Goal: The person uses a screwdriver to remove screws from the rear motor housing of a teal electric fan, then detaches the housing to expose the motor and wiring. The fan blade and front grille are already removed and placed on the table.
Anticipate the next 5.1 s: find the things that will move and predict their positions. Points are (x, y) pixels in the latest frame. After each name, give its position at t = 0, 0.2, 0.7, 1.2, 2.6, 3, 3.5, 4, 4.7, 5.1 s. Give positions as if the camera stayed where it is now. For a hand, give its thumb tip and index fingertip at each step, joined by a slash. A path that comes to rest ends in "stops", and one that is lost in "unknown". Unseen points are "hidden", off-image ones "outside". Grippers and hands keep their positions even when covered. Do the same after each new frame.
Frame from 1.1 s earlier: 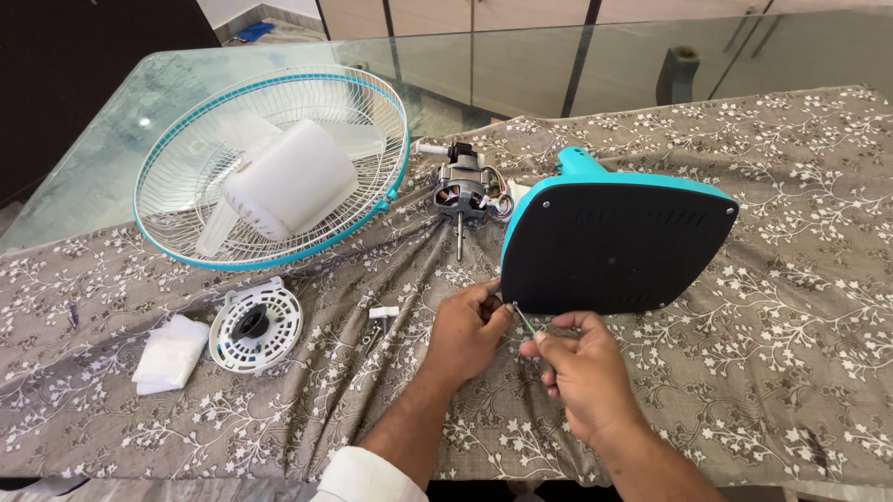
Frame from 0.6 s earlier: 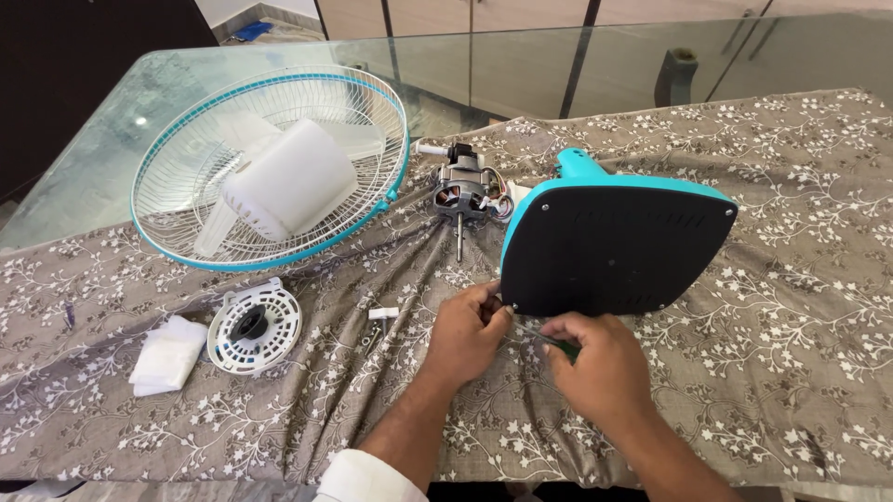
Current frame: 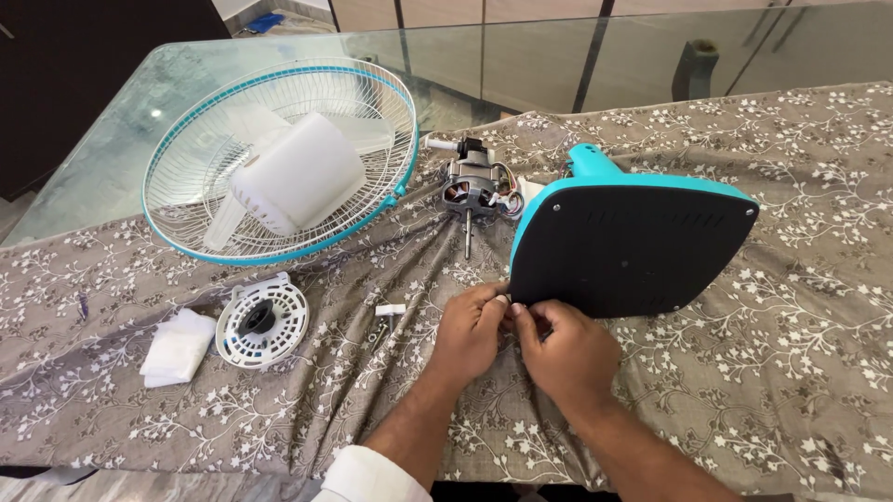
green-handled screwdriver: (554, 339) (551, 338) (544, 334) (542, 334) (578, 352) (598, 364) (564, 355) (556, 351) (629, 310) (561, 318)
small silver screw: (523, 309) (523, 310) (524, 312) hidden (534, 343) (564, 351) hidden hidden hidden hidden
left hand: (499, 300)/(515, 290) (500, 299)/(518, 293) (502, 301)/(515, 293) (501, 300)/(516, 293) (495, 287)/(489, 316) (566, 345)/(554, 331) (492, 367)/(498, 362) (356, 355)/(352, 349) (451, 357)/(444, 333) (492, 301)/(481, 271)
right hand: (518, 307)/(534, 310) (520, 311)/(535, 316) (517, 320)/(536, 313) (523, 321)/(530, 314) (558, 347)/(564, 340) (568, 358)/(579, 350) (545, 370)/(563, 353) (561, 362)/(559, 340) (626, 330)/(615, 321) (557, 337)/(551, 310)

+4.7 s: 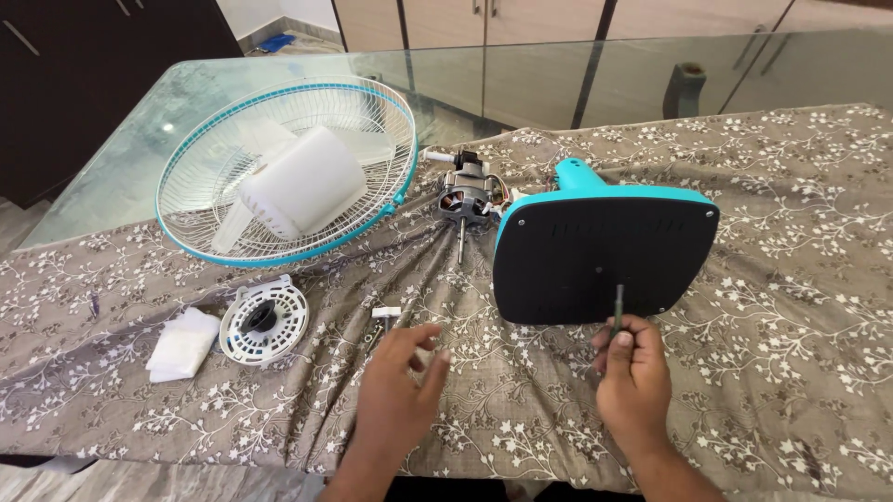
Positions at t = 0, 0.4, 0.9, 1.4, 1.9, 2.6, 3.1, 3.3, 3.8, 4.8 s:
green-handled screwdriver: (618, 315) (552, 321) (515, 289) (516, 290) (536, 280) (535, 279) (516, 284) stops
small silver screw: (522, 222) (522, 222) (522, 222) (504, 228) (505, 226) (501, 226) (506, 225) (503, 226) (510, 225) (521, 230)
left hand: (446, 356)/(440, 333) (485, 302)/(476, 273) (495, 257)/(483, 199) (520, 291)/(493, 221) (516, 291)/(487, 223) (495, 238)/(489, 252) (511, 233)/(522, 259) (507, 238)/(517, 265) (515, 243)/(520, 272) (520, 250)/(520, 280)
right hand: (615, 334)/(605, 325) (547, 339)/(543, 314) (519, 302)/(504, 286) (523, 298)/(504, 286) (531, 268)/(530, 271) (528, 269)/(536, 273) (533, 271)/(517, 279) (532, 294)/(499, 288) (524, 292)/(514, 291) (518, 292)/(512, 300)

